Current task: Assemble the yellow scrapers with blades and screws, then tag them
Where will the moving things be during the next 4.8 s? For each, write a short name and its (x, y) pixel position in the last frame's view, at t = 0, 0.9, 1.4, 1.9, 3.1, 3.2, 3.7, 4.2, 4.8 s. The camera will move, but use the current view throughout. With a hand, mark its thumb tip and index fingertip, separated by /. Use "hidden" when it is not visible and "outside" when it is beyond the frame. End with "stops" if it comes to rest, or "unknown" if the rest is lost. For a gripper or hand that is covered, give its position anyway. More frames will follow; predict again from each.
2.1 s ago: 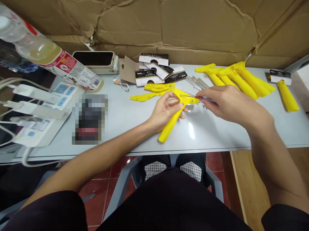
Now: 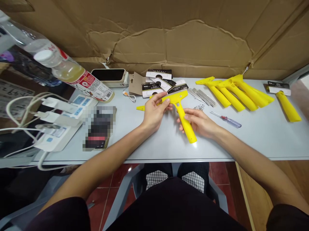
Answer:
yellow scraper with fitted blade: (182, 114) (189, 109) (194, 103) (215, 85) (213, 90) (213, 91) (208, 95) (201, 98) (189, 90)
black and white tag card: (159, 74) (157, 71) (157, 70) (187, 113) (190, 114) (190, 113) (189, 114) (190, 117) (183, 105)
right hand: (181, 117)/(178, 115) (184, 115)/(183, 111) (188, 107)/(189, 107) (209, 86)/(209, 91) (198, 97)/(200, 97) (198, 97)/(201, 96) (195, 101)/(198, 103) (191, 105)/(193, 106) (187, 111)/(188, 108)

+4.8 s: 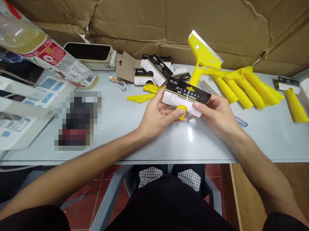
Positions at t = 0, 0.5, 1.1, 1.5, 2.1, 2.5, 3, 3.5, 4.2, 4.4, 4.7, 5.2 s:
yellow scraper with fitted blade: (195, 78) (193, 73) (194, 104) (202, 108) (192, 126) (179, 132) (171, 129) (176, 130) (176, 130) (176, 130) (176, 130) (178, 127)
black and white tag card: (186, 97) (188, 91) (198, 86) (209, 83) (192, 97) (182, 106) (175, 108) (175, 108) (175, 108) (175, 108) (175, 108) (175, 113)
left hand: (191, 112)/(178, 91) (188, 111)/(182, 100) (195, 134)/(193, 122) (194, 148)/(193, 132) (183, 100)/(182, 107) (173, 104)/(163, 110) (164, 102)/(157, 107) (155, 103)/(153, 99) (159, 129)/(159, 111) stops
right hand: (191, 106)/(191, 102) (196, 96)/(199, 102) (211, 84)/(212, 97) (227, 76)/(220, 92) (204, 90)/(209, 101) (191, 106)/(193, 100) (186, 107)/(185, 103) (193, 112)/(192, 105) (186, 134)/(192, 116) (186, 133)/(192, 115) (183, 127)/(188, 117) (178, 134)/(171, 121)

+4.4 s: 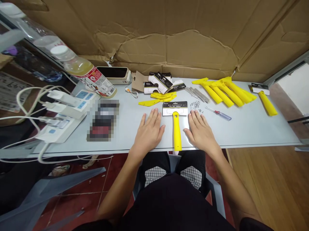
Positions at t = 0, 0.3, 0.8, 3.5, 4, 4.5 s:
yellow scraper with fitted blade: (176, 125) (176, 125) (178, 123) (268, 104) (264, 103) (264, 102)
black and white tag card: (175, 108) (175, 108) (175, 113) (261, 88) stops
right hand: (185, 128)/(188, 114) (182, 120)/(185, 114) (179, 127)/(172, 119) (261, 100)/(266, 98) (258, 97)/(263, 97) (266, 94)/(271, 93)

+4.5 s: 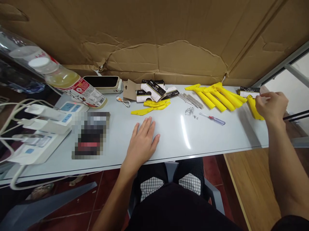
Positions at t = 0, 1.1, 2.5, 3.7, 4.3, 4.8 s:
yellow scraper handle: (202, 96) hidden (173, 125) stops
left hand: (157, 135)/(155, 123) (156, 104)/(158, 103) (159, 127)/(162, 120) (134, 124)/(146, 121) (147, 122)/(147, 117) (146, 98)/(152, 98)

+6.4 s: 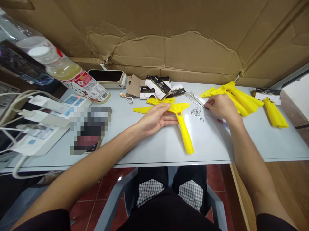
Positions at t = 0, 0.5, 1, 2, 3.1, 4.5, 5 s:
yellow scraper handle: (182, 124) (181, 134) (176, 135) (176, 132) (175, 134) (175, 136) (171, 136)
metal scraper blade: (199, 101) (193, 91) (202, 95) (180, 106) (180, 110) (179, 112) (177, 113)
left hand: (173, 104)/(174, 106) (180, 116)/(172, 110) (178, 115)/(174, 107) (181, 118)/(178, 111) (183, 117)/(179, 111) (185, 120)/(180, 115) (180, 113)/(176, 115)
right hand: (207, 105)/(207, 106) (197, 97)/(203, 98) (205, 98)/(208, 100) (186, 110)/(191, 109) (185, 114)/(187, 111) (183, 118)/(184, 114) (180, 116)/(182, 114)

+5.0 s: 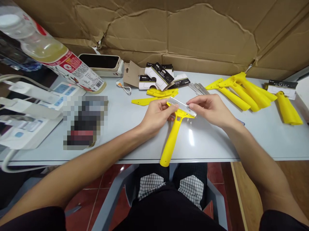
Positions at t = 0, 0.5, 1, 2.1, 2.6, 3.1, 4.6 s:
yellow scraper handle: (174, 132) (179, 132) (181, 130) (188, 128) stops
metal scraper blade: (182, 106) (183, 103) (184, 101) stops
left hand: (185, 106)/(180, 108) (180, 101)/(179, 107) (181, 96)/(179, 106) (180, 99)/(176, 105) (181, 98)/(176, 103) (180, 99)/(177, 103) (178, 100)/(177, 107)
right hand: (185, 109)/(186, 108) (186, 112)/(190, 111) (186, 107)/(191, 107) (190, 103)/(191, 100) (190, 97)/(193, 100) stops

